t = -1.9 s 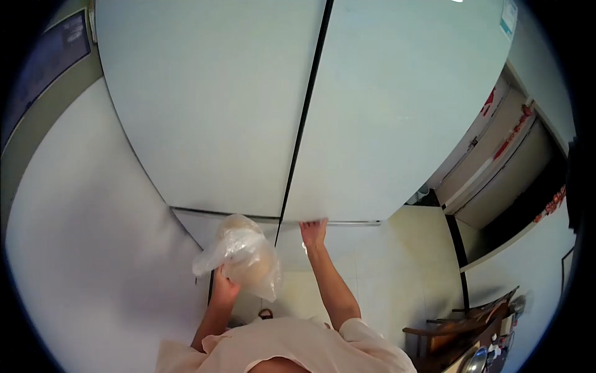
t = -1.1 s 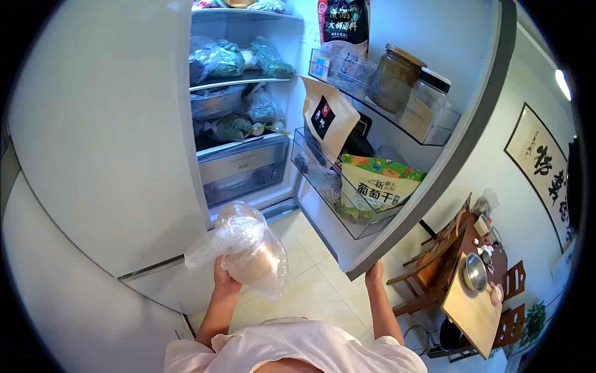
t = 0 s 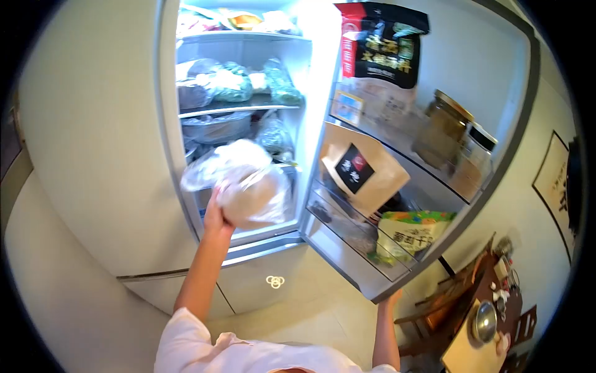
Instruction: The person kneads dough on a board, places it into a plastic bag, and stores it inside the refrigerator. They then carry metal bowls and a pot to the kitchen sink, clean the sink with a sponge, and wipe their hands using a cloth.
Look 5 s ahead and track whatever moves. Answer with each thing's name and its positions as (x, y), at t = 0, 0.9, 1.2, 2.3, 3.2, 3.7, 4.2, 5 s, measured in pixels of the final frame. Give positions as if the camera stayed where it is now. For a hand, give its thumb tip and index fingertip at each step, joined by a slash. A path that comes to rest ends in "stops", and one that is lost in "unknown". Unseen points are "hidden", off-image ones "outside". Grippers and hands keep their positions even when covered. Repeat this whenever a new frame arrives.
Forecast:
white right-hand refrigerator door: (414, 154) (413, 157) (404, 166) (249, 162) (288, 189) stops
dough in a clear plastic bag: (244, 186) (262, 80) (268, 78) hidden hidden hidden hidden hidden
large steel mixing bowl: (484, 322) (484, 322) (484, 322) (484, 322) (484, 322) (484, 322) (484, 322) (494, 273)
left hand: (216, 185)/(226, 180) (259, 66)/(248, 61) (261, 90)/(247, 79) (184, 185)/(175, 168) (446, 318)/(445, 321) (396, 299)/(394, 295) (436, 284)/(432, 283) (490, 267)/(486, 263)
right hand: (400, 281)/(393, 277) (398, 286)/(396, 284) (398, 294)/(395, 291) (349, 352)/(346, 353) (413, 317)/(413, 315) (430, 313)/(429, 313) (479, 331)/(472, 334) (503, 286)/(500, 287)

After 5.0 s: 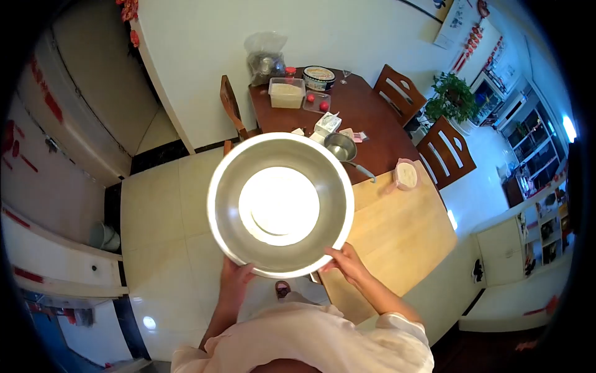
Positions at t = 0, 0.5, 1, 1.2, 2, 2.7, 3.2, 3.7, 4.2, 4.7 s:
large steel mixing bowl: (280, 205) (259, 177) (268, 200) (274, 205) (275, 204) (262, 156) (226, 155) (152, 214) (135, 237) (107, 312)
small steel saucepan with blue handle: (340, 148) (340, 148) (340, 148) (340, 148) (340, 148) (340, 148) (340, 148) (344, 151) (272, 101) (109, 251)
left hand: (252, 266)/(238, 244) (214, 163)/(211, 160) (234, 177)/(232, 164) (232, 176)/(232, 164) (234, 175)/(234, 164) (229, 170)/(232, 168) (209, 199)/(209, 194) (167, 248)/(166, 243) (142, 267)/(146, 263) (114, 330)/(118, 333)
right hand: (328, 249)/(321, 247) (261, 159)/(262, 157) (260, 199)/(272, 190) (260, 219)/(268, 209) (268, 208)/(269, 212) (247, 188)/(245, 181) (350, 149)/(356, 140) (352, 172)/(352, 172) (279, 144)/(277, 140) (92, 271)/(92, 270)

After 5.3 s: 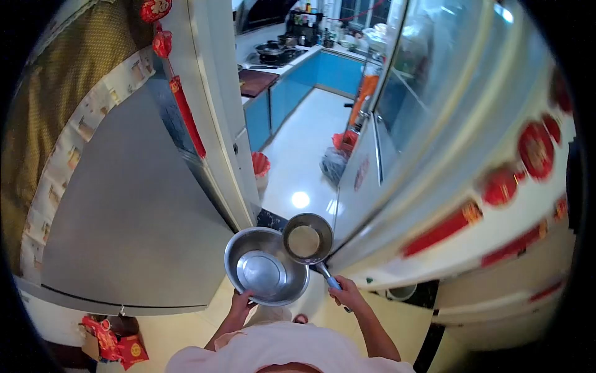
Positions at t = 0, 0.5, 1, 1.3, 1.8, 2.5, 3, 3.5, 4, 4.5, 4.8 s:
large steel mixing bowl: (264, 267) (296, 122) (286, 69) (283, 55) (294, 24) (305, 18) (311, 17) (327, 18) (353, 42) (369, 78) (369, 76)
small steel saucepan with blue handle: (307, 239) (334, 140) (331, 93) (324, 72) (323, 59) (314, 41) (310, 41) (306, 41) stops
left hand: (253, 293)/(247, 284) (283, 162)/(280, 161) (275, 102)/(273, 104) (270, 84)/(269, 86) (280, 45)/(278, 47) (298, 32)/(296, 33) (304, 28)/(302, 29) (315, 27)/(314, 29) (344, 46)/(343, 49) (344, 57)/(343, 58) (327, 47)/(326, 47)
right hand: (329, 290)/(329, 287) (341, 162)/(341, 161) (338, 98)/(338, 99) (332, 73)/(332, 74) (329, 59)/(329, 61) (321, 41)/(322, 42) (312, 41)/(314, 42) (327, 39)/(326, 41) (357, 56)/(357, 58) (367, 86)/(366, 86) (366, 82)/(366, 82)

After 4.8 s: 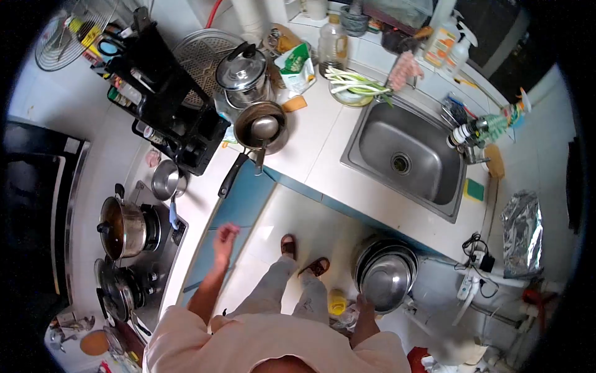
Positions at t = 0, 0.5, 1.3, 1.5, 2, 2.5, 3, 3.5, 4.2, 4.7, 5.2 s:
steel ladle: (264, 133) (264, 133) (319, 112) (295, 176) (154, 291) (102, 347) (105, 359) (86, 340) (81, 329) stops
dark steel saucepan with black handle: (261, 129) (264, 128) (295, 113) stops
left hand: (233, 231)/(232, 225) (241, 187)/(234, 168) (274, 166)/(266, 142) (259, 211)/(246, 173) (129, 311)/(117, 295) (98, 360)/(98, 353) (97, 364)/(98, 360) (82, 343)/(83, 339) (77, 329)/(79, 326) (85, 332)/(84, 331) (107, 343)/(105, 340)
right hand: (369, 294)/(368, 294) (276, 180)/(284, 156) (323, 134)/(318, 138) (295, 184)/(293, 187) (83, 311)/(87, 307) (78, 356)/(78, 354) (101, 340)/(103, 339) (123, 340)/(127, 339) (114, 358)/(116, 357) (122, 357)/(124, 356) (147, 361)/(148, 362)

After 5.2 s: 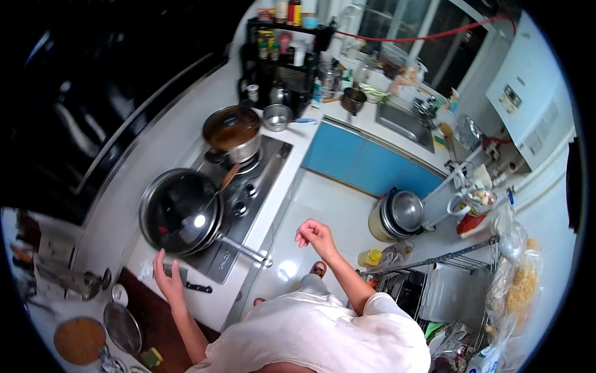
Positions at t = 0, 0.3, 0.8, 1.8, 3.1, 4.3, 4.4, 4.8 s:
yellow and green sponge: (440, 142) (440, 142) (440, 142) (440, 142) (440, 142) (439, 141) (437, 143) (414, 136)
left hand: (174, 263)/(170, 258) (275, 212)/(276, 217) (375, 161)/(372, 158) (389, 127)/(388, 127) (395, 119)/(394, 119) (393, 128)/(392, 128) (393, 128)/(393, 128) (397, 128)/(397, 128)
right hand: (303, 226)/(300, 232) (356, 200)/(352, 206) (408, 181)/(405, 183) (418, 149)/(419, 149) (421, 128)/(423, 129) (438, 146)/(442, 140) (437, 148)/(441, 143) (414, 141)/(417, 138)

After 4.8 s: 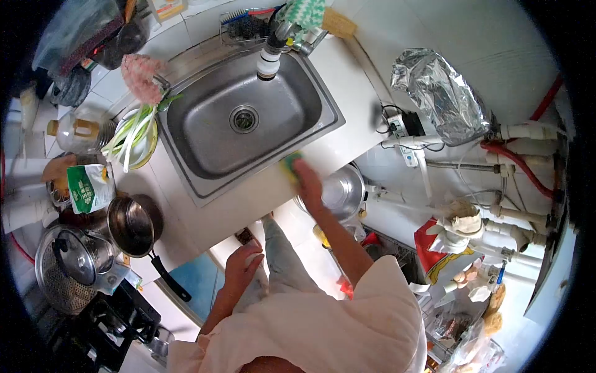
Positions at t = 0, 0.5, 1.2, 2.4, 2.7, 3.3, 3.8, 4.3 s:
yellow and green sponge: (292, 167) (296, 161) (244, 208) (289, 141) (352, 106) (322, 64) (306, 101) (260, 89)
chrome faucet lever: (315, 41) (315, 41) (315, 41) (315, 41) (315, 41) hidden hidden (331, 40)
left hand: (262, 256)/(258, 252) (253, 289)/(250, 285) (241, 302)/(239, 298) (251, 274)/(247, 269) (261, 248)/(258, 245) (277, 207)/(275, 205) (287, 109)/(278, 99) (247, 85)/(245, 86)
right hand: (300, 178)/(300, 162) (304, 170)/(307, 156) (257, 221)/(254, 208) (303, 152)/(302, 139) (350, 124)/(355, 114) (335, 77)/(330, 66) (319, 99)/(312, 93) (324, 46)/(321, 33)

